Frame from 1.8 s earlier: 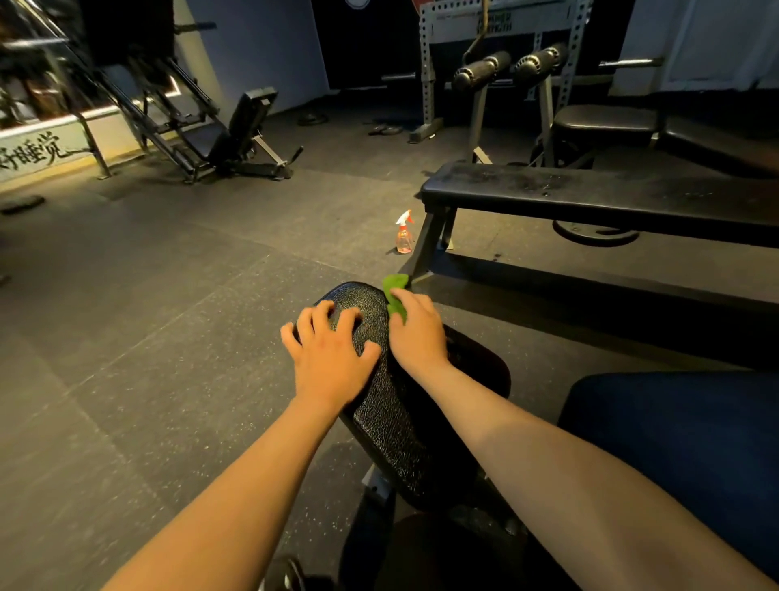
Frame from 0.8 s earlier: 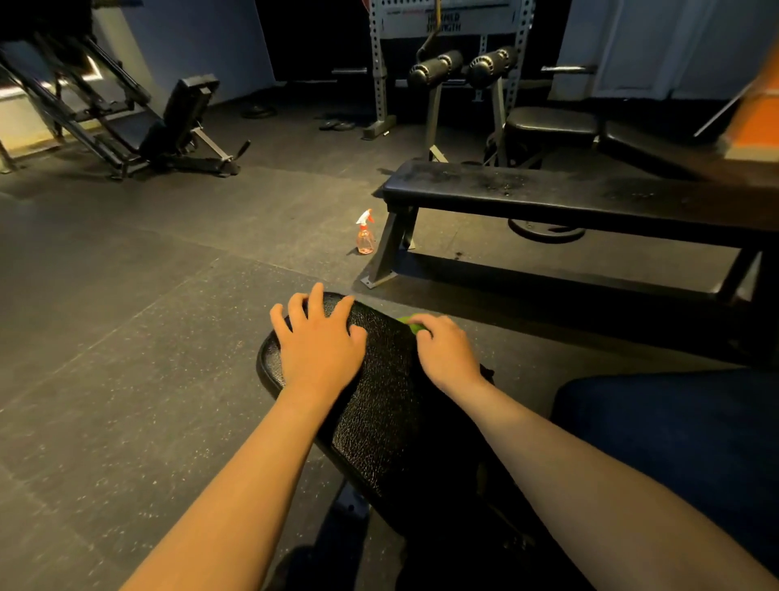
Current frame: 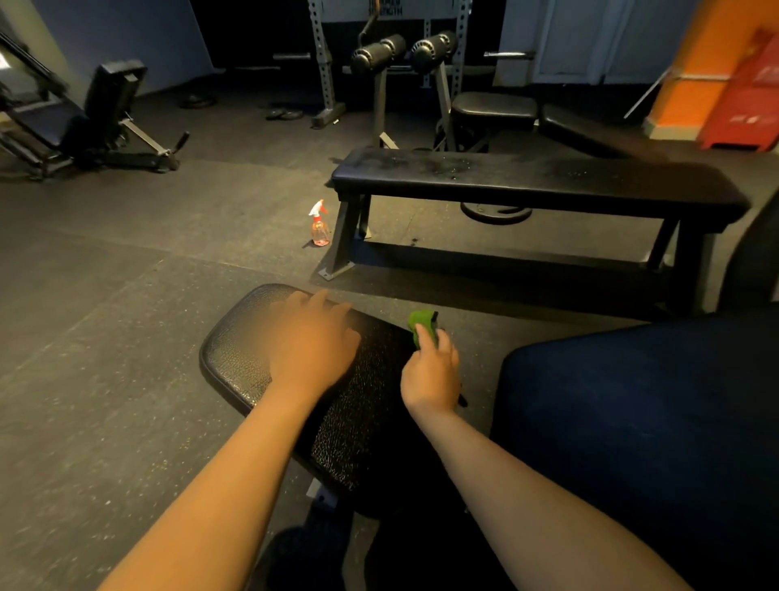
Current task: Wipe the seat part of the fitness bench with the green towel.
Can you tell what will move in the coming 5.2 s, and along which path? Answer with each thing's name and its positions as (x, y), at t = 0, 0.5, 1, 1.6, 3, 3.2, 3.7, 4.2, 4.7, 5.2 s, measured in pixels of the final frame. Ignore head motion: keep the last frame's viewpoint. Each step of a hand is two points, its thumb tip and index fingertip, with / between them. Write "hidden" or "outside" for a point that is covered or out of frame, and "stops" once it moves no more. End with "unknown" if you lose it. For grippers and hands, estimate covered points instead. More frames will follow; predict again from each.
green towel: (424, 325) (351, 299) (334, 297) (237, 292) (389, 322) (330, 308) (113, 279) outside outside outside
left hand: (352, 326)/(347, 299) (291, 321)/(265, 283) (268, 322)/(225, 316) (227, 341)/(215, 328) (262, 350)/(206, 331) (226, 343)/(207, 321) (133, 302)/(161, 313) outside outside outside
right hand: (421, 351)/(420, 323) (364, 315)/(350, 294) (355, 318)/(341, 289) (291, 303)/(261, 286) (406, 357)/(392, 324) (343, 337)/(330, 306) (139, 298)/(126, 269) outside outside outside

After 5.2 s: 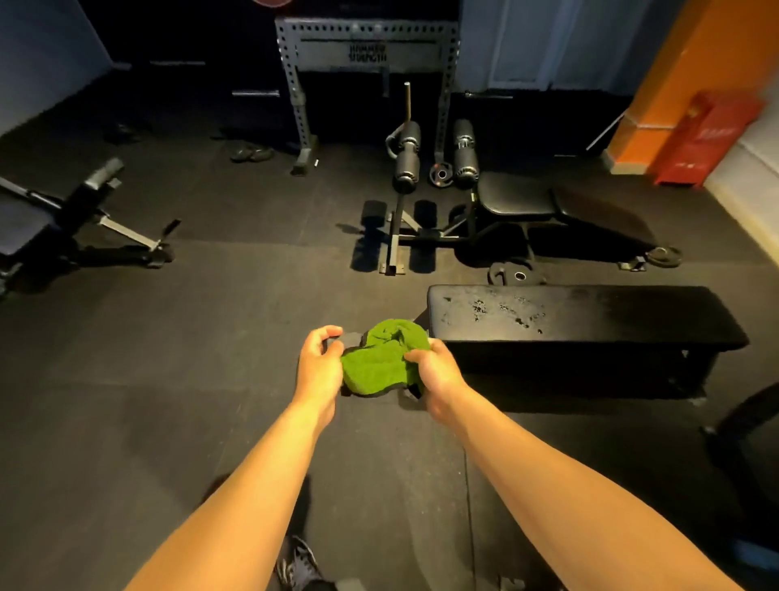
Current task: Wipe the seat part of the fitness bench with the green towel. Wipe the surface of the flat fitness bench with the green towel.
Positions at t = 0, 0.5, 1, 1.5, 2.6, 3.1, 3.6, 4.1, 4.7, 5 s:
green towel: (383, 358) (316, 234) (387, 161) (469, 131) (673, 159) (724, 180) outside outside (745, 285) (737, 323)
left hand: (337, 346)/(343, 333) (318, 233)/(316, 238) (387, 154)/(388, 155) (479, 111)/(476, 121) (680, 150)/(701, 154) (742, 176)/(759, 176) outside outside (760, 282)/(764, 292) (747, 322)/(751, 332)
right hand: (404, 360)/(406, 348) (329, 226)/(337, 207) (403, 157)/(410, 152) (498, 129)/(498, 131) (693, 159)/(684, 161) (749, 176)/(754, 169) outside outside (752, 288)/(757, 294) (731, 330)/(737, 342)

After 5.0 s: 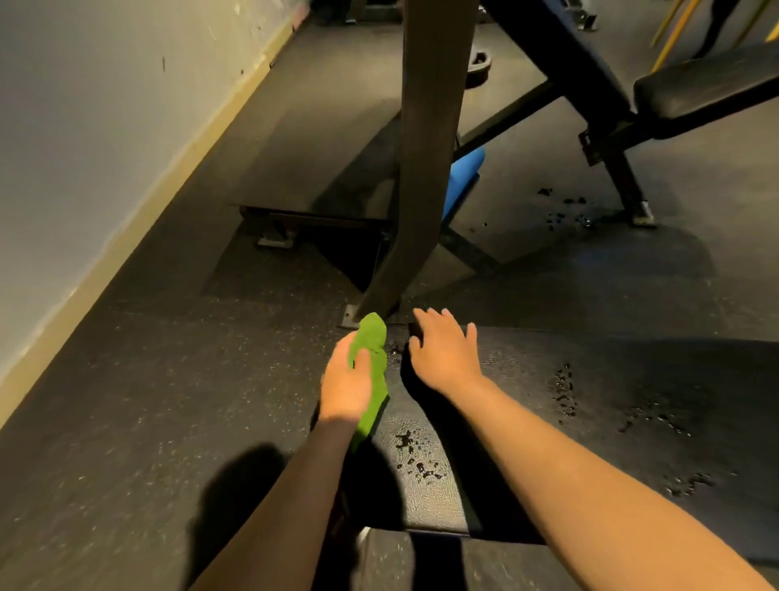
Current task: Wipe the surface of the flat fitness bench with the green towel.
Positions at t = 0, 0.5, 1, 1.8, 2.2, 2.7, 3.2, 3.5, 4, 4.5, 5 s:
green towel: (371, 366) (371, 382) (357, 437) (337, 505) (332, 409) (316, 496) (338, 486) (345, 440) (333, 512) (361, 413) (360, 427)
left hand: (364, 352)/(365, 334) (372, 368)/(354, 342) (358, 427)/(347, 393) (336, 501)/(322, 441) (342, 549)/(326, 506) outside/(325, 589) outside/(325, 561) (344, 590)/(299, 529) outside/(273, 521) (346, 581)/(316, 512) (343, 532)/(330, 478)
right hand: (415, 336)/(418, 311) (403, 353)/(410, 332) (391, 411)/(397, 373) (331, 481)/(323, 461) (371, 420)/(340, 396) (332, 485)/(318, 477) (306, 526)/(309, 513) (328, 462)/(317, 464) (332, 539)/(310, 533) (391, 427)/(364, 395) (384, 445)/(362, 409)

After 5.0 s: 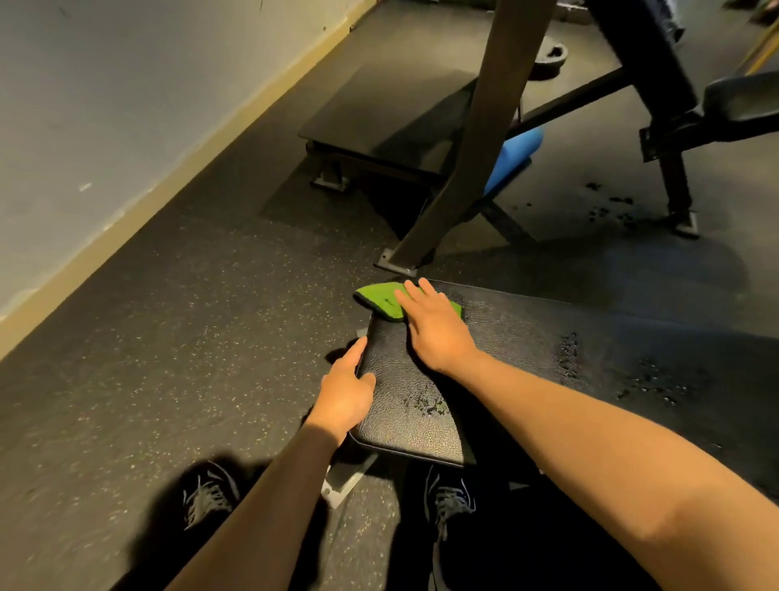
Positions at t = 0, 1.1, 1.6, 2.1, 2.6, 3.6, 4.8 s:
green towel: (397, 302) (440, 284) (382, 318) (396, 299) (402, 293) (394, 355) (400, 377)
left hand: (370, 373)/(365, 335) (370, 370)/(355, 345) (374, 370)/(360, 349) (378, 347)/(364, 328) (377, 344)/(367, 326) (366, 376)/(387, 350) (339, 380)/(352, 382)
right hand: (414, 319)/(401, 290) (450, 306)/(447, 276) (401, 328)/(383, 310) (407, 307)/(398, 294) (414, 320)/(404, 300) (413, 393)/(396, 351) (414, 422)/(402, 369)

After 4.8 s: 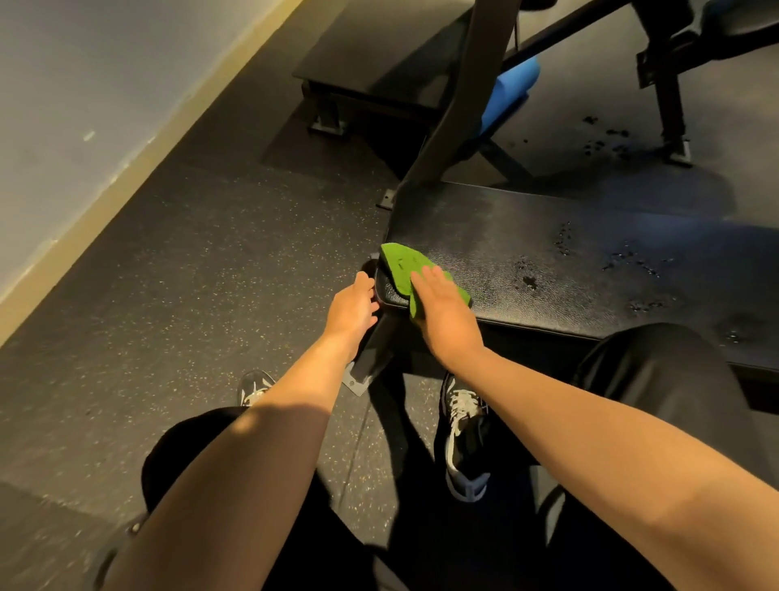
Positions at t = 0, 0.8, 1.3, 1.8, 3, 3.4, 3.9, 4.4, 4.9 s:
green towel: (415, 275) (483, 267) (448, 243) (395, 256) (483, 282) (436, 276) (546, 276) (518, 276) (542, 277)
left hand: (363, 276)/(373, 284) (399, 296)/(388, 267) (390, 294)/(382, 265) (384, 295)/(381, 266) (411, 306)/(408, 274) (419, 303)/(413, 276) (464, 301)/(453, 269) (518, 275)/(511, 260) (485, 275)/(480, 257)
right hand: (429, 313)/(417, 268) (476, 297)/(483, 269) (457, 272)/(455, 245) (406, 287)/(396, 250) (488, 327)/(490, 275) (439, 318)/(437, 272) (549, 311)/(560, 272) (501, 290)/(515, 252) (561, 289)/(560, 251)

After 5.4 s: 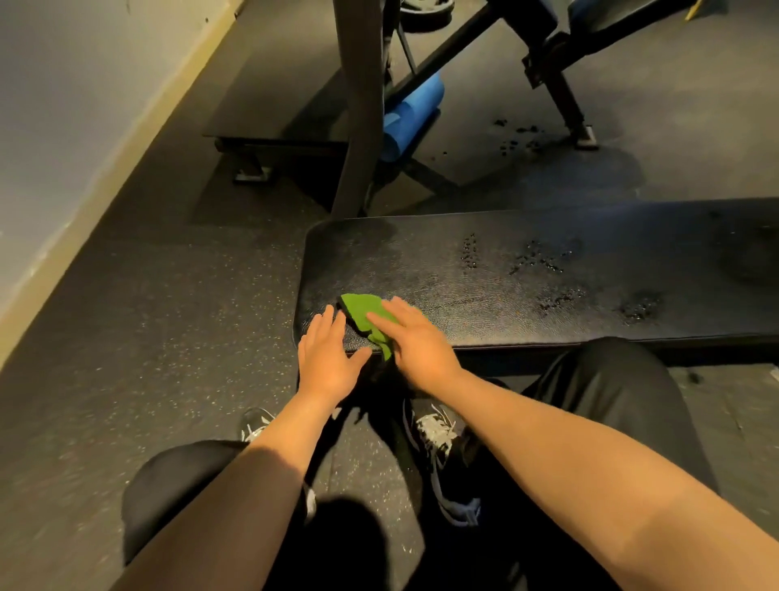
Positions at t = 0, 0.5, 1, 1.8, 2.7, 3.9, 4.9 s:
green towel: (371, 318) (364, 320) (375, 317) (454, 317) (379, 295) (355, 216) (433, 204)
left hand: (366, 345)/(339, 306) (358, 346)/(345, 309) (338, 347)/(335, 320) (365, 360)/(359, 315) (370, 316)/(357, 289) (377, 281)/(346, 244) (393, 262)/(370, 237)
right hand: (403, 348)/(375, 315) (383, 367)/(358, 333) (401, 354)/(379, 321) (481, 349)/(468, 328) (386, 323)/(373, 296) (359, 240)/(348, 226) (443, 224)/(428, 206)

